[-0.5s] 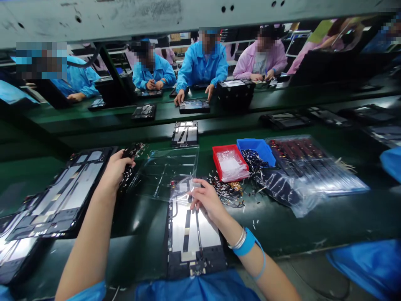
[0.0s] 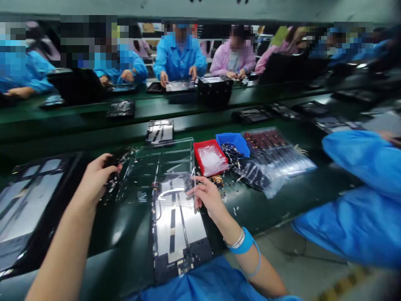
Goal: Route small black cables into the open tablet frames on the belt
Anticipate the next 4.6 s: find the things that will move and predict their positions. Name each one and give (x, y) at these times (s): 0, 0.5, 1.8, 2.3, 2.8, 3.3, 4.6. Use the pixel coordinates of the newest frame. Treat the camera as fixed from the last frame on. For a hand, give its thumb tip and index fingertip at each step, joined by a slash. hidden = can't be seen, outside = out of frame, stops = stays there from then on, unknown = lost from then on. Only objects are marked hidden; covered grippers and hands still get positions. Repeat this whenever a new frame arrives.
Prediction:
clear plastic tray: (158, 170) (303, 171) (226, 169) hidden hidden hidden hidden
bunch of small black cables: (117, 171) (206, 163) (233, 199) stops
open tablet frame: (179, 226) (179, 226) (179, 226) (179, 226) (179, 226) (181, 227) (170, 220)
left hand: (122, 166)/(120, 161) (208, 165)/(209, 154) unknown
right hand: (194, 190)/(193, 180) (390, 216)/(386, 202) outside/(262, 297) unknown

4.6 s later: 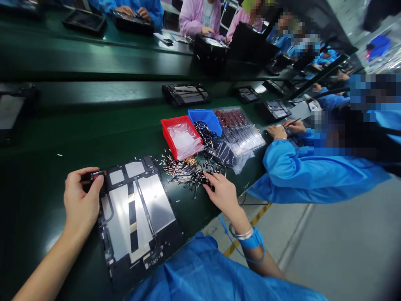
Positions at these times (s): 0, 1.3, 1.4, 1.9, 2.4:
single small black cable: hidden (158, 181) (153, 180) (147, 178) (144, 166)
left hand: (103, 177)/(97, 169) (156, 185)/(161, 186) (152, 185)/(154, 191) (146, 181)/(154, 179) (140, 173)/(145, 161)
right hand: (206, 184)/(204, 173) (155, 174)/(163, 174) (152, 173)/(158, 173) (149, 177)/(146, 178) (154, 159)/(148, 160)

